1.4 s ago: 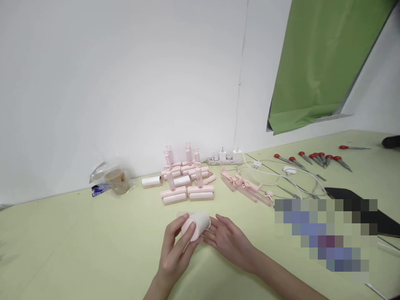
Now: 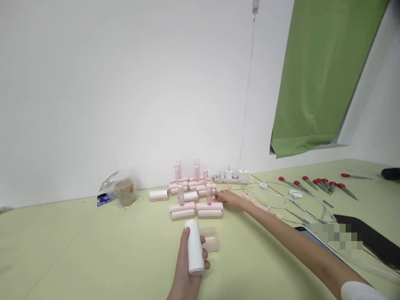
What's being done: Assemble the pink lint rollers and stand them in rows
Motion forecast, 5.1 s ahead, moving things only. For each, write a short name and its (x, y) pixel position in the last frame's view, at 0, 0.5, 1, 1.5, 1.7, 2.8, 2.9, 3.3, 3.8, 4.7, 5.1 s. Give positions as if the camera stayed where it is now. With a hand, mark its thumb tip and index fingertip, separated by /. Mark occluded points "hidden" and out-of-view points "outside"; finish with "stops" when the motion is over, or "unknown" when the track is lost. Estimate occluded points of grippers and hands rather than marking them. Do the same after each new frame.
white adhesive roll: (194, 247) (190, 243) (204, 252) (223, 269) (231, 280) (214, 259) (216, 246) (212, 243) (214, 247) (216, 256) (217, 255)
pink roller frame: (218, 197) (234, 212) (217, 254) (239, 277) (247, 292) (226, 254) (225, 241) (213, 233) (214, 238) (215, 244) (215, 244)
translucent pink roller cover: (209, 239) (209, 239) (209, 239) (209, 239) (209, 239) (209, 239) (209, 239) (223, 253) (223, 256) (214, 258) (213, 258)
translucent pink handle tube: hidden hidden hidden hidden hidden hidden hidden hidden hidden (235, 209) (217, 237)
left hand: (191, 227)/(198, 235) (186, 227)/(184, 222) (205, 237)/(197, 224) outside/(222, 242) outside/(236, 258) (226, 272)/(207, 225) (211, 254)/(196, 220) (209, 258)/(204, 239) (208, 258)/(203, 237) (209, 258)/(206, 240) (208, 259)/(201, 232)
right hand: (215, 198)/(214, 198) (224, 202)/(220, 199) (214, 234)/(208, 233) (244, 275)/(230, 256) (256, 281)/(251, 281) (227, 247)/(218, 242) (222, 233)/(215, 228) (206, 236)/(203, 231) (208, 238)/(204, 232) (235, 211)/(233, 208) (222, 236)/(217, 231)

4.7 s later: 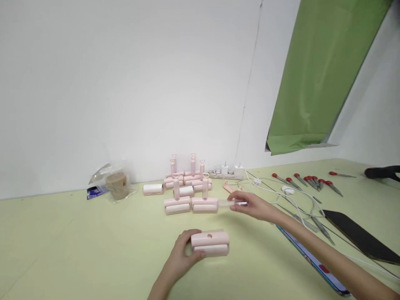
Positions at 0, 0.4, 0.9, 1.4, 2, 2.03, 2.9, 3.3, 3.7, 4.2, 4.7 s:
white adhesive roll: (211, 249) (208, 248) (211, 249) (219, 252) (229, 250) (229, 249) (225, 253) (225, 239) (222, 243) (222, 267) (212, 213)
pink roller frame: (210, 238) (208, 238) (208, 242) (213, 242) (227, 240) (228, 238) (223, 242) (221, 237) (221, 240) (218, 253) (210, 207)
translucent pink roller cover: (211, 253) (211, 253) (213, 254) (216, 257) (221, 256) (221, 256) (219, 260) (219, 253) (220, 257) (215, 269) (207, 219)
translucent pink handle tube: (231, 203) (212, 231) (210, 233) (207, 227) (209, 224) (208, 224) (209, 226) (215, 231) (214, 235) (209, 237) (204, 200)
pink heart-loop handle cap: hidden hidden hidden (236, 192) (226, 196) (221, 200) (211, 211) (216, 215) (215, 219) (209, 218) (204, 187)
left hand: (203, 252)/(201, 234) (203, 253)/(196, 226) (204, 257)/(194, 246) (200, 255)/(187, 219) (216, 229)/(217, 230) (216, 229)/(216, 230) (218, 229)/(216, 230) (222, 229)/(218, 236) (207, 212)/(215, 233) (203, 211)/(219, 235) (157, 185)/(155, 179)
right hand: (231, 205)/(229, 202) (218, 231)/(212, 225) (209, 234)/(210, 229) (234, 193)/(232, 190) (224, 200)/(217, 194) (222, 205)/(216, 199) (203, 212)/(204, 214) (207, 225)/(187, 217) (204, 225)/(200, 233) (220, 266)/(210, 224) (216, 222)/(214, 208)

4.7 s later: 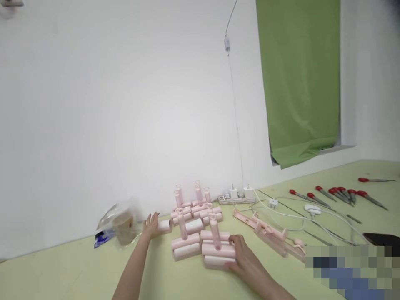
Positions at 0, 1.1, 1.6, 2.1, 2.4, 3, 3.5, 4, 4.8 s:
white adhesive roll: (161, 227) (227, 299) (251, 265) (244, 284) (245, 298) outside (227, 264) (233, 266) (223, 269)
translucent pink roller cover: (162, 232) outside (225, 289) (237, 295) stops
round pink end plug: hidden hidden (233, 259) (212, 254) (221, 257) (225, 267) hidden hidden hidden
round pink end plug: hidden hidden (246, 283) outside outside outside (241, 267) (240, 280) hidden
left hand: (165, 222)/(163, 215) (227, 264)/(218, 261) (217, 285)/(211, 263) (212, 248)/(211, 234) (219, 254)/(223, 241) (233, 269)/(232, 248) (215, 264)/(214, 238) (234, 286)/(237, 266) (220, 243)/(221, 245)
right hand: (234, 267)/(229, 247) (228, 271)/(215, 289) (243, 246)/(227, 242) (234, 263)/(225, 270) (231, 275)/(223, 290) (232, 278)/outside (242, 246)/(229, 242) (238, 274)/(230, 249) (235, 223)/(231, 212)

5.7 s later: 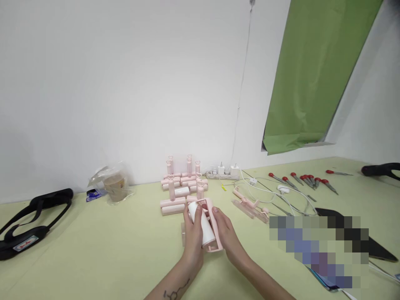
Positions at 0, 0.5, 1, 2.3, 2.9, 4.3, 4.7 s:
white adhesive roll: (202, 223) (205, 233) (206, 253) (207, 245) (209, 249) (217, 248) (217, 250)
translucent pink roller cover: (184, 234) (184, 234) (184, 234) (213, 258) (214, 259) (218, 253) (218, 255)
pink roller frame: (213, 223) (215, 238) (210, 273) (203, 235) (206, 238) (215, 236) (215, 239)
pink roller frame: (242, 198) (242, 198) (242, 198) (242, 198) (242, 198) (242, 182) (247, 232)
left hand: (200, 205)/(196, 202) (221, 229)/(206, 206) (218, 282)/(219, 246) (198, 267)/(198, 235) (197, 269)/(198, 243) (202, 258)/(204, 233) (201, 261)/(203, 239)
right hand: (214, 208)/(204, 207) (219, 215)/(211, 208) (232, 253)/(230, 257) (202, 238)/(197, 230) (207, 243)/(202, 233) (245, 171)/(235, 173) (237, 228)/(232, 220)

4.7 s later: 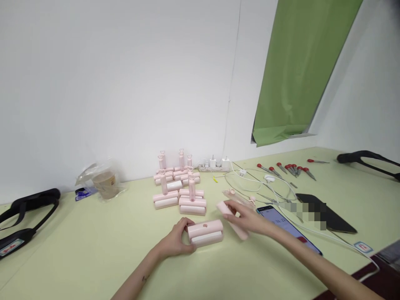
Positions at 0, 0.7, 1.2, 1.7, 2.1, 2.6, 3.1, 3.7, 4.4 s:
translucent pink handle tube: (230, 196) (227, 193) (208, 219) (204, 219) (202, 215) (205, 220) (204, 215) (204, 214) (205, 217)
pink heart-loop handle cap: hidden hidden hidden hidden hidden (230, 188) (204, 200) (203, 199) (206, 202)
left hand: (192, 249)/(194, 228) (192, 250)/(194, 230) (192, 251)/(194, 231) (194, 252)/(193, 232) (191, 255)/(193, 226) (218, 212)/(213, 205) (216, 212)/(212, 215) (217, 214)/(212, 215) (203, 199)/(208, 213)
right hand: (225, 216)/(221, 210) (231, 197)/(230, 194) (215, 219)/(205, 217) (206, 223)/(203, 222) (207, 195)/(203, 190) (223, 182)/(222, 179) (204, 202)/(206, 211) (198, 203)/(201, 207) (200, 212)/(189, 219)

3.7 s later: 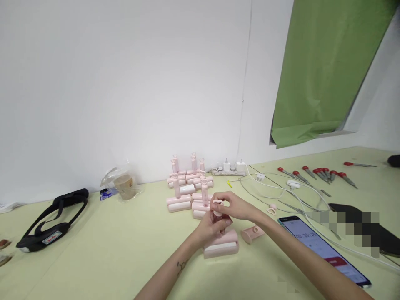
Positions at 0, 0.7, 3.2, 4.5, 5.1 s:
white adhesive roll: (221, 247) (223, 248) (157, 205) stops
translucent pink roller cover: (222, 253) (224, 250) hidden (163, 208) (163, 208)
pink roller frame: (224, 238) (226, 238) (156, 198) stops
translucent pink handle tube: (217, 220) (219, 223) (153, 189) stops
pink heart-loop handle cap: (217, 205) (220, 208) (150, 178) stops
white adhesive roll: (187, 189) (187, 189) (175, 165) (226, 220) (217, 236)
translucent pink roller cover: (188, 193) (188, 193) (174, 170) (199, 227) (209, 232)
round pink end plug: hidden hidden hidden (214, 219) (197, 209)
round pink end plug: hidden hidden hidden (217, 231) (212, 250)
left hand: (232, 221)/(227, 222) (216, 205)/(222, 219) (135, 202)/(121, 197) (190, 230)/(182, 212) (198, 212)/(201, 207)
right hand: (212, 209)/(215, 213) (213, 218)/(202, 225) (180, 170)/(179, 161) (222, 213)/(215, 214) (214, 224)/(205, 222)

